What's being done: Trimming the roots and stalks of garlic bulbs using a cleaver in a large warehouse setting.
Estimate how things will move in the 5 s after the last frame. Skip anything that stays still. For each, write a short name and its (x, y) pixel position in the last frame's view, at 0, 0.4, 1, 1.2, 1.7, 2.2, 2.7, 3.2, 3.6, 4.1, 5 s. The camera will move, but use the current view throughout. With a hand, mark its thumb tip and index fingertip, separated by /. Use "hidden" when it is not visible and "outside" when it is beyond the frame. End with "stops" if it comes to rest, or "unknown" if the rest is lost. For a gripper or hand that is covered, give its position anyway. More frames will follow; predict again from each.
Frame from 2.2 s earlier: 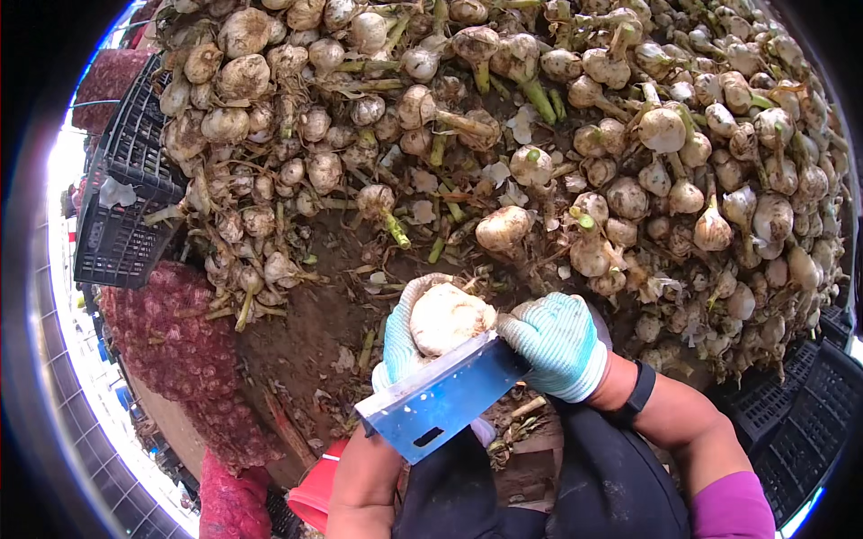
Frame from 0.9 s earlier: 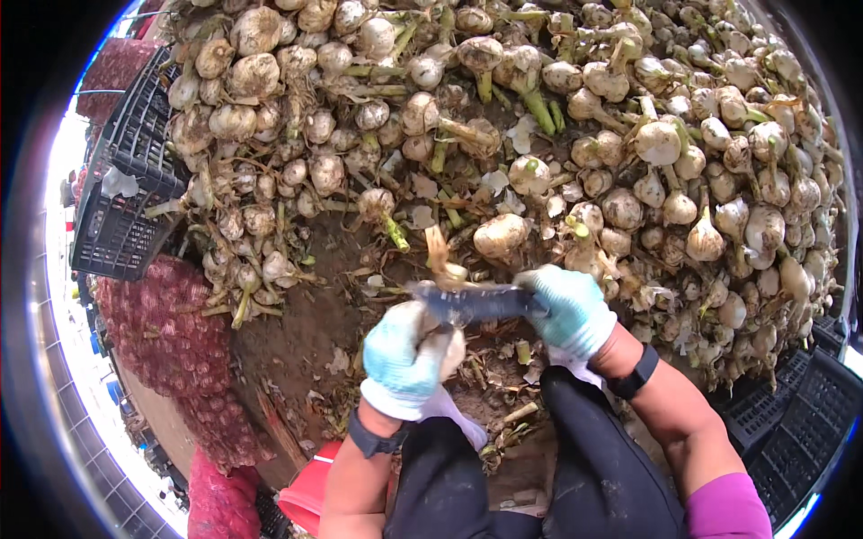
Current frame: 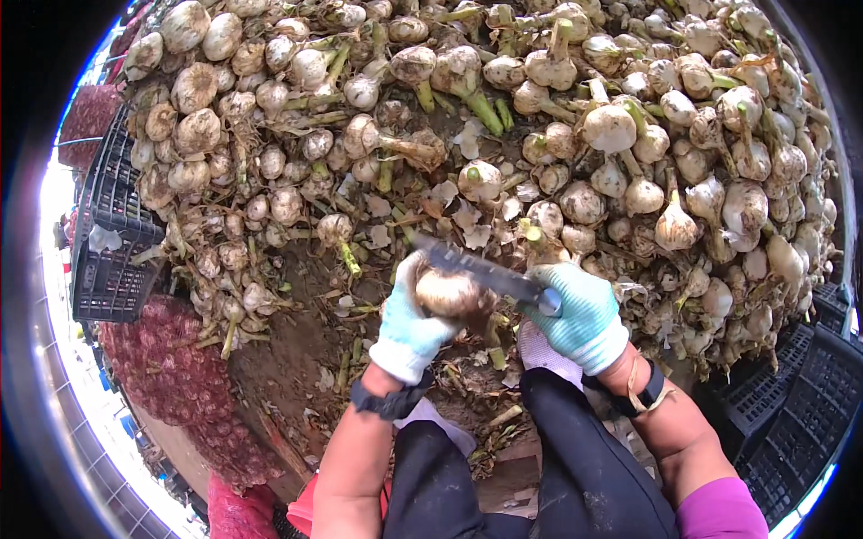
steel cleaver: (479, 269) (413, 371) (417, 387) (428, 391) (457, 247) (411, 320) (503, 212) (383, 328) (399, 382) (438, 243) (489, 233)
garlic bulb: (452, 291) (425, 317) (410, 331) (410, 343) (421, 337) (417, 360) hidden hidden hidden hidden hidden
garlic bulb: (334, 229) (334, 229) (334, 229) (334, 229) (334, 229) (334, 229) (334, 229) (397, 288) (404, 332) (420, 334) hidden
garlic bulb: hidden hidden hidden hidden hidden hidden (378, 309) hidden hidden hidden (395, 310)
left hand: (479, 314)/(439, 251) (399, 301)/(414, 280) (409, 334)/(404, 294) (392, 350)/(410, 313) (439, 377)/(398, 292) (405, 354)/(404, 318) (368, 232)/(319, 213) (385, 291)/(393, 262) (405, 328)/(405, 307) (462, 373)/(405, 289) (394, 317)/(396, 271)
right hand: (530, 303)/(534, 279) (500, 345)/(488, 324) (476, 346)/(464, 324) (483, 333)/(467, 316) (456, 331)/(456, 320) (478, 313)/(475, 289) (492, 284)/(504, 271) (462, 316)/(453, 297) (466, 352)/(452, 335) (441, 332)/(445, 315) (491, 303)/(506, 287)

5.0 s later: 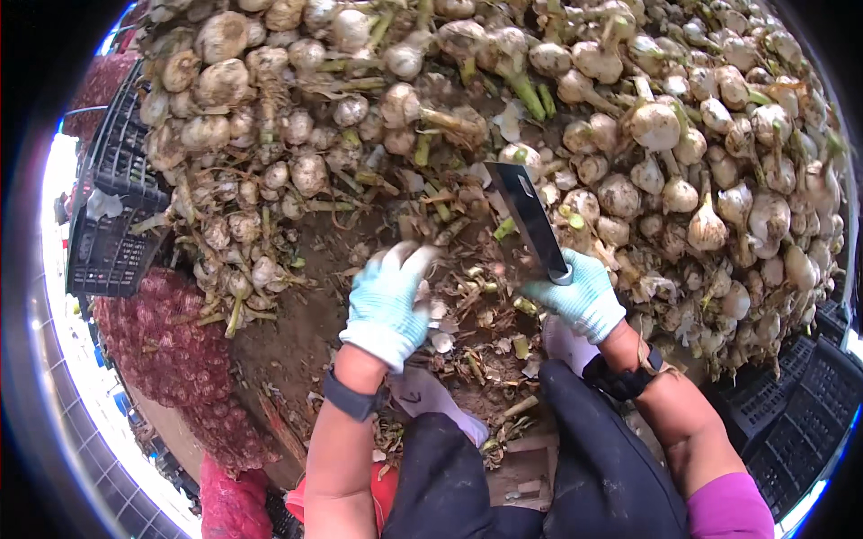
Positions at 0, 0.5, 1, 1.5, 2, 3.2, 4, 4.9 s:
steel cleaver: (523, 218) (428, 354) (485, 260) (467, 261) (527, 203) (420, 352) (507, 213) (466, 266)
garlic bulb: (421, 292) (453, 302) (460, 358) (453, 328) (445, 261) hidden hidden hidden
garlic bulb: (401, 105) (401, 105) (401, 105) (401, 105) (401, 105) (424, 294) (447, 365) (447, 350)
left hand: (421, 300)/(426, 251) (463, 306)/(450, 279) (471, 352)/(472, 308) (441, 309)/(448, 285) (421, 244)/(427, 214) (442, 302)/(417, 262) (477, 405)/(464, 335) (421, 333)/(447, 291)
right hand: (522, 290)/(536, 275) (507, 341)/(502, 322) (524, 295)/(528, 278) (484, 335)/(484, 289) (523, 272)/(541, 256) (504, 326)/(494, 302) (502, 283)/(516, 265) (488, 322)/(495, 295)

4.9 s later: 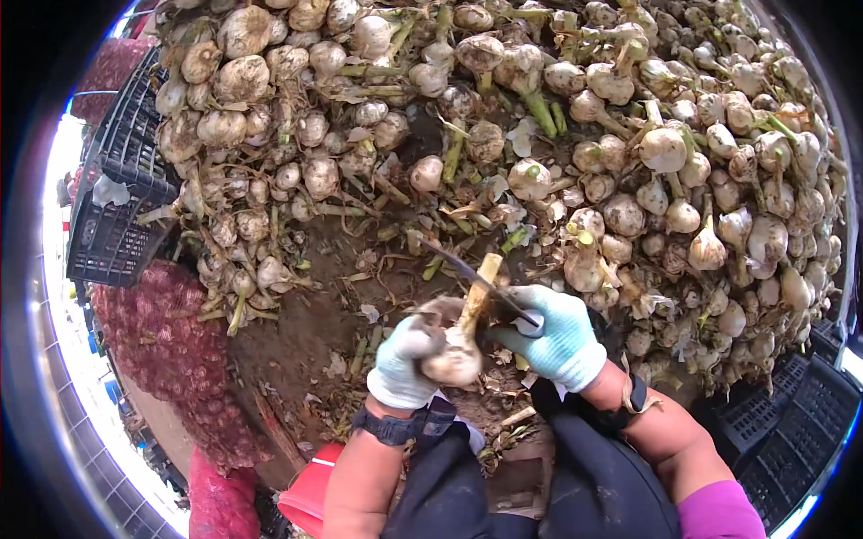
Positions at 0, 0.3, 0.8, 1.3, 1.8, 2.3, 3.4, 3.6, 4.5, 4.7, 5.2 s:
steel cleaver: (475, 278) (453, 319) (545, 216) (482, 262) (418, 382) (506, 232) (551, 205) (565, 205) (565, 218) (561, 217) (422, 335)
garlic bulb: (453, 358) (446, 351) (834, 200) hidden hidden hidden hidden hidden hidden hidden hidden
garlic bulb: (426, 172) (426, 172) (426, 172) (432, 290) (436, 332) (454, 330) hidden hidden hidden hidden hidden
garlic bulb: (457, 104) (457, 104) (457, 104) (457, 104) (457, 104) (457, 104) hidden hidden (469, 104) (456, 118) (451, 280)
left hand: (428, 340)/(454, 301) (448, 331)/(450, 313) (441, 189)/(401, 168) (436, 309)/(424, 267) (457, 333)/(437, 301) (494, 362)/(446, 291) (476, 165)/(498, 120) (485, 158)/(496, 133) (471, 140)/(424, 109) (458, 153)/(428, 121) (447, 290)/(443, 258)
right hand: (493, 332)/(502, 307) (516, 317)/(513, 302) (529, 282)/(547, 273) (522, 315)/(528, 292) (499, 365)/(487, 344) (489, 317)/(495, 309) (532, 273)/(546, 263) (540, 273)/(553, 259) (540, 284)/(550, 269) (536, 281)/(550, 267) (504, 324)/(507, 313)

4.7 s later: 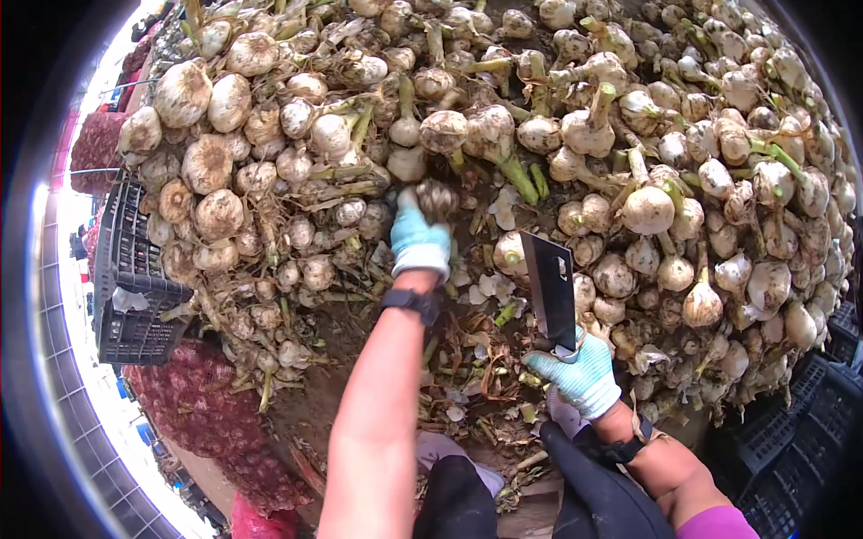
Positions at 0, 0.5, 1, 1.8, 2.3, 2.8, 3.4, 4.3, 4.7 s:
steel cleaver: (550, 290) (425, 417) (506, 343) (503, 312) (481, 343) (533, 299) (618, 300) (556, 320) (539, 307)
garlic bulb: (437, 199) (440, 378) (441, 478) (425, 443) (442, 429) (424, 397) hidden hidden hidden
left hand: (448, 226)/(414, 196) (444, 377)/(439, 343) (470, 486)/(448, 427) (456, 458)/(443, 407) (430, 423)/(424, 373) (412, 402)/(397, 347) (478, 396)/(481, 347) (256, 365)/(217, 351) (295, 381)/(275, 365)
right hand: (527, 358)/(542, 339) (498, 401)/(500, 392) (508, 365)/(510, 359) (503, 374)/(510, 361) (469, 435)/(467, 401) (528, 360)/(538, 350) (565, 362)/(577, 356) (539, 381)/(544, 367) (521, 371)/(527, 357)

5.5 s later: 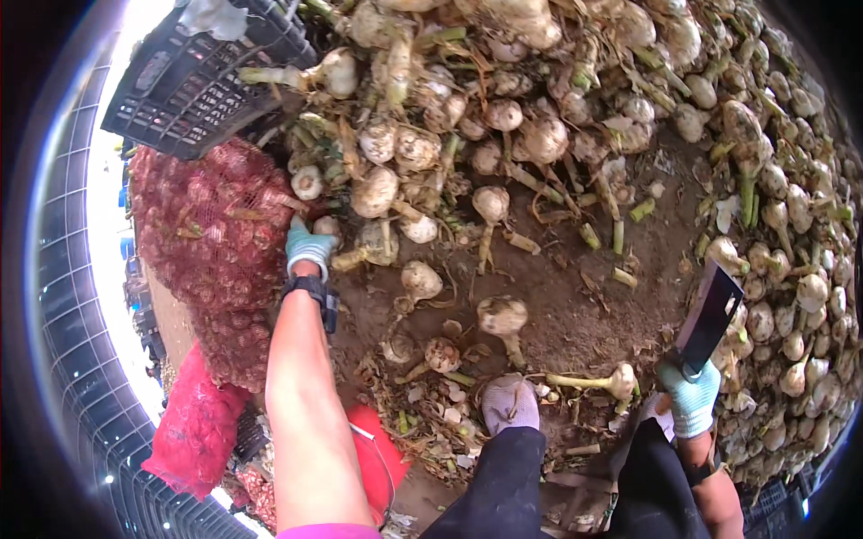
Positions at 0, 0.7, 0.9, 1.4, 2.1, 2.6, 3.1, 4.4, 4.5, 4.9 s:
steel cleaver: (709, 314) (678, 322) (623, 367) (588, 445) (700, 342) (720, 298) (709, 303) (691, 312) (707, 316) (577, 426)
garlic bulb: (502, 315) (494, 288) (560, 329) (617, 383) (614, 401) (693, 385) hidden hidden hidden hidden
garlic bulb: (378, 243) (378, 243) (378, 243) (378, 243) (378, 243) (378, 243) (372, 249) (624, 415) (633, 405) (629, 383)
left hand: (345, 240)/(314, 219) (504, 321)/(478, 268) (587, 376)/(564, 301) (648, 408)/(632, 354) (627, 393)/(623, 342) (669, 415)/(682, 366) (408, 267)/(360, 222) (628, 455)/(627, 367) (632, 452)/(624, 350) (628, 397)/(613, 342)
right hand: (666, 367)/(673, 359) (637, 386)/(648, 370) (646, 397)/(658, 382) (647, 413)/(657, 402) (655, 418)/(668, 376) (673, 351)/(681, 346) (666, 358)/(678, 354) (674, 374)/(684, 364) (658, 385)/(663, 374) (640, 413)/(645, 401)

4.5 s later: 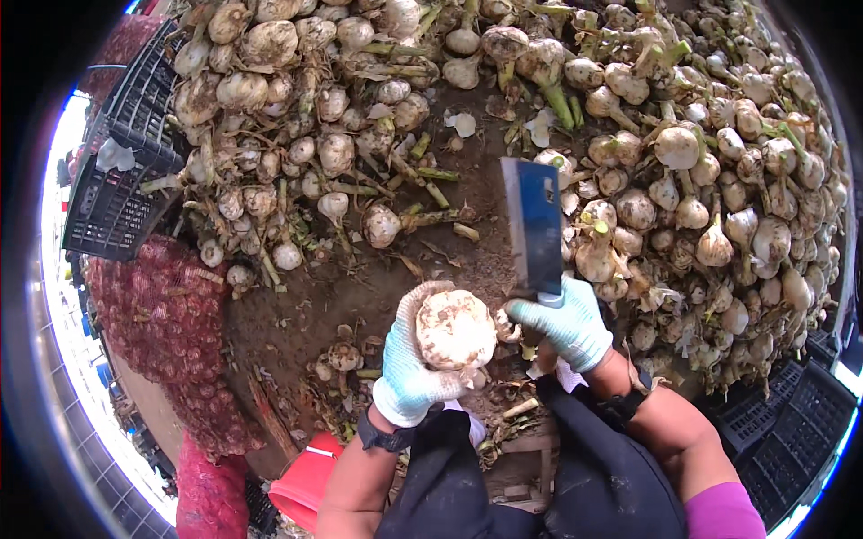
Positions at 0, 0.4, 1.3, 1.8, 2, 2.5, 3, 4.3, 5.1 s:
steel cleaver: (534, 226) (435, 371) (483, 259) (578, 196) (571, 223) (444, 308) (433, 385) (552, 219) (493, 238)
garlic bulb: (454, 330) (449, 313) (456, 347) (674, 270) hidden hidden hidden hidden hidden
garlic bulb: (343, 356) (343, 356) (343, 356) (343, 356) (352, 350) (382, 332) (446, 322) hidden hidden
garlic bulb: (431, 335) (431, 335) (431, 335) (431, 335) (431, 335) (431, 335) (431, 335) (431, 335) (467, 312)
left hand: (479, 377)/(442, 288) (457, 326)/(431, 285) (443, 331)/(453, 296) (486, 363)/(483, 277) (381, 336)/(343, 303) (410, 355)/(371, 314) (471, 333)/(440, 294) (448, 342)/(424, 282) (480, 353)/(451, 281)
right hand: (507, 310)/(517, 299) (507, 344)/(500, 329) (498, 336)/(497, 295) (541, 281)/(547, 270) (555, 289)/(562, 279) (496, 334)/(495, 314) (503, 353)/(488, 324) (541, 289)/(547, 278) (486, 326)/(499, 307)

